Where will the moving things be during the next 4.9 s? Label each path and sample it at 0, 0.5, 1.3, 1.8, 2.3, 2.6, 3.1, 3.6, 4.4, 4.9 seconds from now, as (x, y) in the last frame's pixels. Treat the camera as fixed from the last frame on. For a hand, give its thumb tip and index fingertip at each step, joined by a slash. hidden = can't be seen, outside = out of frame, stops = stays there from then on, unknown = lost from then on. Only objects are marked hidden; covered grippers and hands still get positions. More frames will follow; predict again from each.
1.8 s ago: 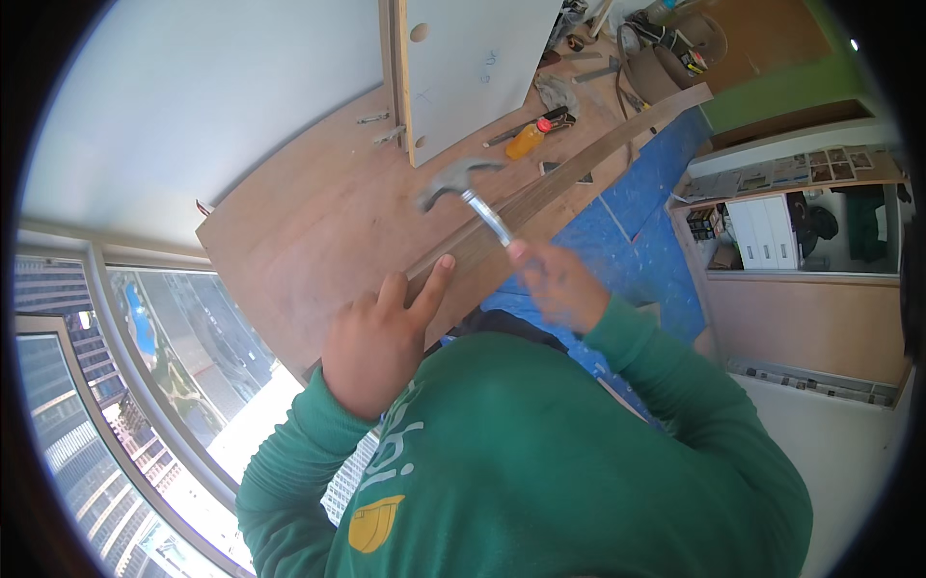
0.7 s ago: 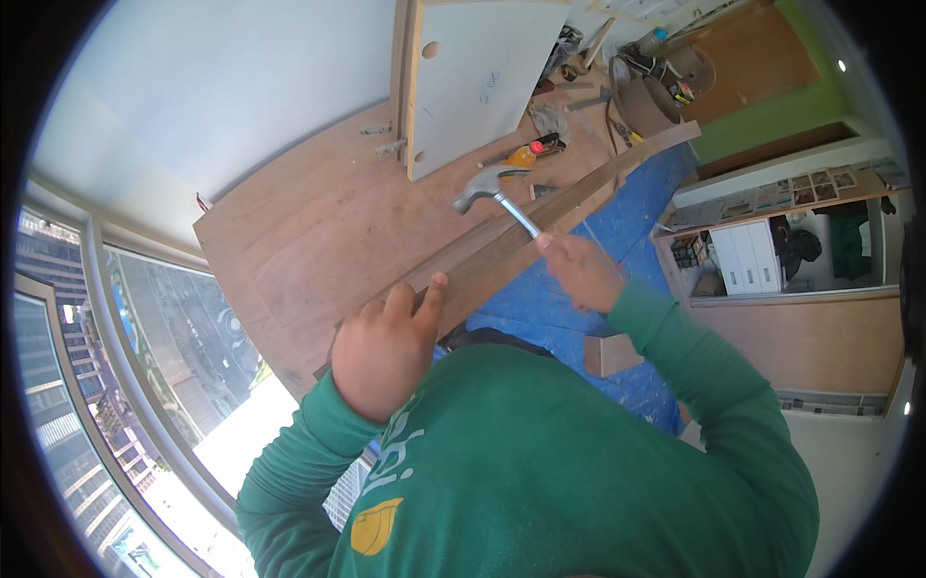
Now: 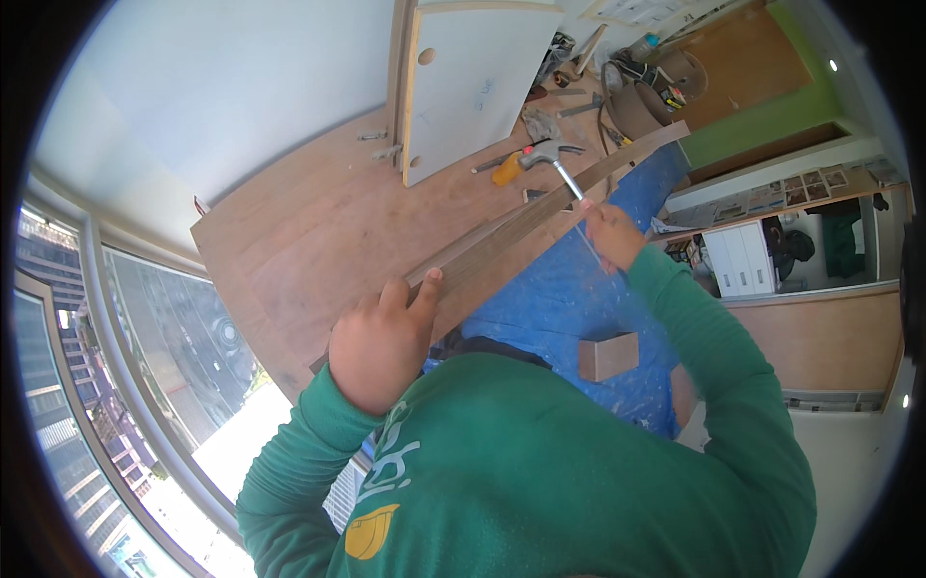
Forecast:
claw hammer with green grip: (573, 188) (601, 174) (569, 168) (522, 205) (564, 179) (507, 213) (405, 291) (405, 291) (438, 280) (588, 172)
wooden panel with long veneer edge strip: (482, 253) (483, 237) (430, 251) (425, 251) (470, 230) (469, 227) (466, 237) (471, 238) (479, 236) (482, 236)
left hand: (425, 315)/(431, 277) (391, 318)/(383, 269) (342, 322)/(307, 301) (357, 319)/(332, 294) (421, 280)/(415, 269) (425, 276)/(418, 261) (435, 286)/(424, 278) (433, 290)/(426, 279) (433, 293)/(425, 263) (431, 294)/(425, 263)
right hand: (580, 200)/(585, 229) (606, 182)/(595, 205) (571, 174)/(573, 201) (527, 215)/(533, 249) (568, 184)/(565, 220) (511, 223)/(517, 264) (419, 305)/(437, 347) (418, 306)/(437, 346) (450, 293)/(466, 330) (588, 176)/(592, 211)

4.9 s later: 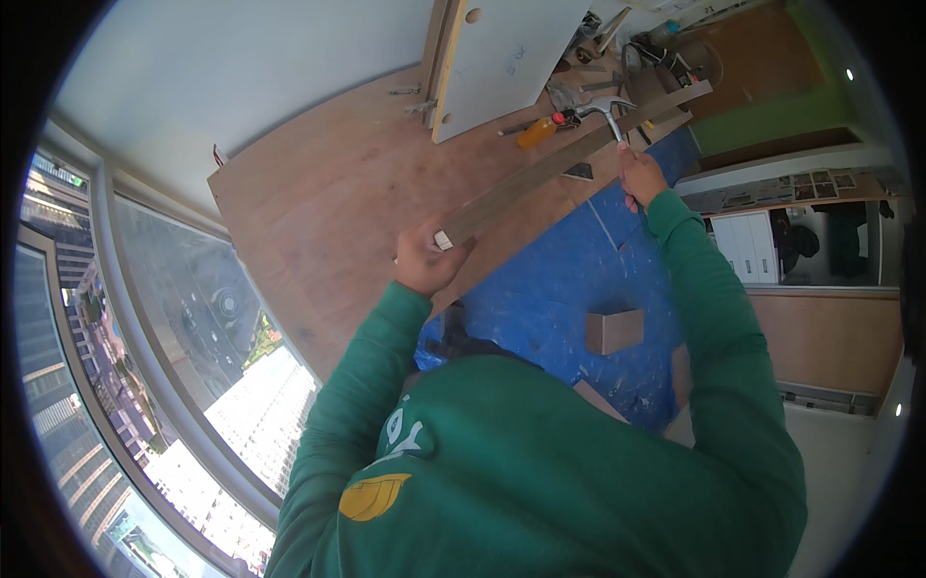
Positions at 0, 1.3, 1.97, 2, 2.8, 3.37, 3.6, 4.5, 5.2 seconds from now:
claw hammer with green grip: (619, 137) (485, 236) (641, 158) (644, 156) (568, 273) (560, 262) (570, 246) (547, 255) (571, 230)
wooden panel with long veneer edge strip: (524, 185) (523, 192) (529, 207) (529, 205) (513, 206) (502, 203) (499, 207) (514, 189) (510, 198)
left hand: (470, 239)/(466, 209) (484, 241)/(479, 218) (479, 273)/(485, 236) (477, 272)/(484, 235) (483, 251)/(483, 212) (490, 242)/(483, 206) (485, 242)/(482, 207) (499, 247)/(478, 205) (470, 223)/(477, 210)
right hand: (620, 141)/(621, 174) (499, 252)/(516, 282) (641, 163)/(643, 192) (646, 161)/(648, 189) (576, 301)/(580, 298) (570, 290)/(575, 294) (564, 282)/(577, 289) (558, 283)/(563, 293) (585, 252)/(593, 273)

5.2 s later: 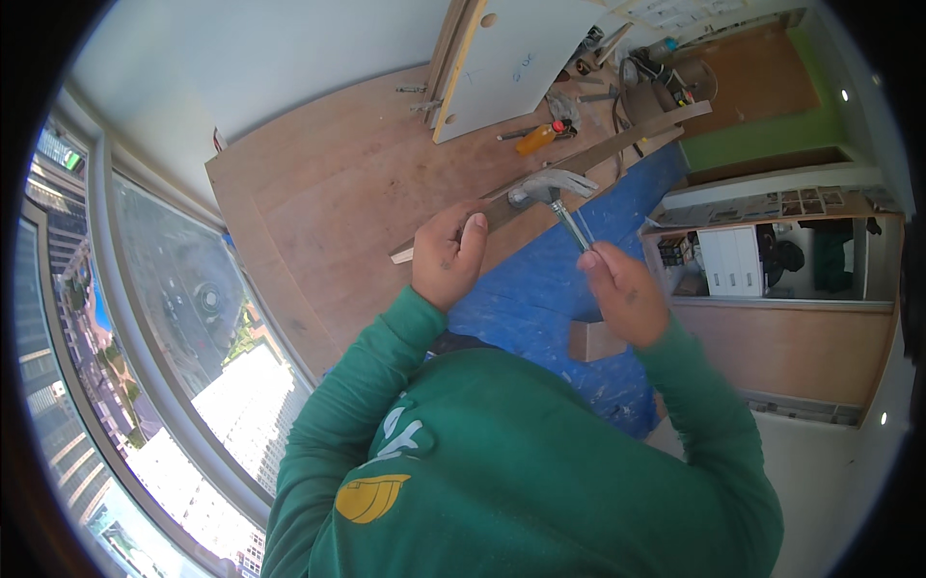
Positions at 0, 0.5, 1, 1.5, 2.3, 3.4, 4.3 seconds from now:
claw hammer with green grip: (574, 231) (565, 236) (539, 252) (534, 255) (591, 208) (631, 172) (490, 226)
wooden panel with long veneer edge strip: (518, 198) (526, 193) (526, 190) (531, 191) (530, 192) (546, 193) (525, 196)
left hand: (479, 220)/(485, 208) (489, 236)/(481, 207) (487, 240)/(476, 211) (486, 247)/(479, 213) (476, 234)/(488, 213) (486, 243)/(488, 219) (476, 246)/(456, 232)
right hand: (588, 253)/(594, 274) (579, 259)/(579, 268) (560, 274)/(562, 277) (552, 280)/(559, 282) (600, 231)/(599, 246) (634, 190)/(623, 204) (502, 246)/(508, 264)

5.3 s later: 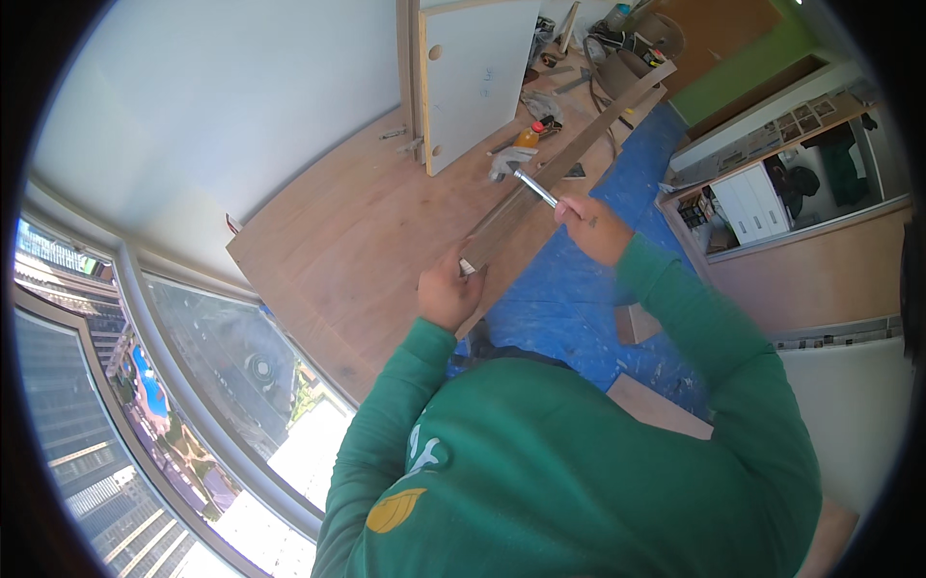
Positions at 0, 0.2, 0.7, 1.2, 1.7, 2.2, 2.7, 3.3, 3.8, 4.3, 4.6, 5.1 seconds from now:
claw hammer with green grip: (541, 192) (572, 159) (545, 177) (586, 130) (597, 103) (604, 120) (582, 167) (599, 150) (564, 177) (566, 164) (519, 245) (488, 241)
wooden panel with long veneer edge strip: (518, 208) (521, 205) (559, 174) (554, 163) (549, 161) (561, 175) (561, 195) (560, 195) (551, 204) (527, 215) (526, 222) (508, 206)
left hand: (483, 267)/(468, 242) (485, 266)/(469, 237) (547, 228)/(527, 180) (513, 210)/(498, 190) (509, 207)/(493, 190) (535, 223)/(503, 222) (555, 237)/(528, 249) (557, 237)/(530, 249) (530, 257)/(504, 223) (505, 277)/(466, 250) (504, 290)/(487, 263) (484, 254)/(462, 240)
right hand: (557, 205)/(563, 218) (579, 177)/(580, 190) (558, 187)/(567, 204) (597, 137)/(601, 155) (606, 110)/(609, 127) (617, 131)/(620, 149) (598, 178)/(611, 192) (611, 162)/(622, 174) (581, 193)/(596, 207) (578, 182)/(590, 200) (536, 259)/(557, 269) (508, 260)/(521, 271)

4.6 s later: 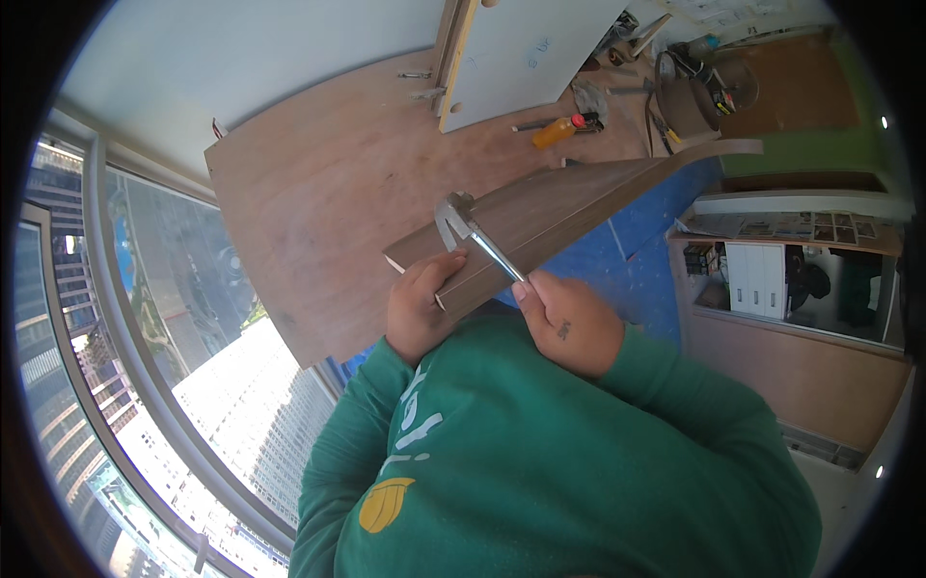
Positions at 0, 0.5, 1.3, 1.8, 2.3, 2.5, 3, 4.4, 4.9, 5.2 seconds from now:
claw hammer with green grip: (501, 259) (458, 250) (590, 159) (599, 158) (633, 145) (627, 146) (651, 132) (696, 153) (694, 177) (636, 194)
wooden panel with long veneer edge strip: (521, 228) (507, 204) (506, 202) (510, 202) (602, 186) (581, 161) (594, 154) (591, 159) (592, 160) (583, 160)
left hand: (468, 297)/(459, 261) (458, 250)/(439, 225) (451, 248)/(440, 227) (445, 256)/(432, 236) (536, 262)/(490, 168) (577, 180)/(560, 139) (561, 177)/(552, 152) (561, 169)/(549, 147) (560, 175)/(551, 144) (554, 181)/(543, 144)
right hand: (514, 285)/(535, 303) (477, 281)/(491, 295) (592, 179)/(595, 206) (601, 180)/(603, 204) (627, 163)/(621, 184) (615, 162)/(611, 183) (639, 147)/(635, 166) (688, 165)/(685, 178) (685, 190)/(678, 205) (622, 199)/(620, 203)

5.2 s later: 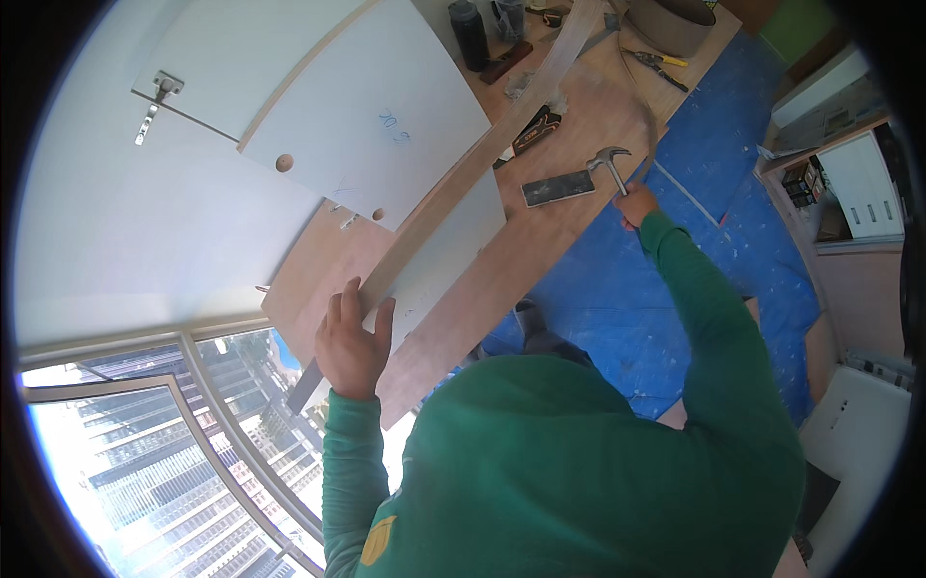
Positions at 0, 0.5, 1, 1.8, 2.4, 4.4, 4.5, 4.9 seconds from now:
claw hammer with green grip: (621, 185) (601, 154) (608, 164) stops
wooden panel with long veneer edge strip: (428, 249) (429, 253) (432, 238) (431, 238) (392, 277) (416, 262) (416, 261) (417, 250)
left hand: (387, 301)/(357, 279) (391, 318)/(362, 297) (382, 303)/(354, 281) (392, 289)/(370, 260) (409, 267)/(377, 258) (356, 334)/(325, 309) (359, 328)/(328, 302) (366, 308)/(340, 289)
right hand: (613, 197)/(616, 201) (600, 165)/(607, 160) (584, 201)/(585, 198) (606, 301)/(614, 307) (607, 268)/(610, 269) (589, 290)/(598, 292) (588, 290)/(597, 292) (603, 298)/(614, 313)

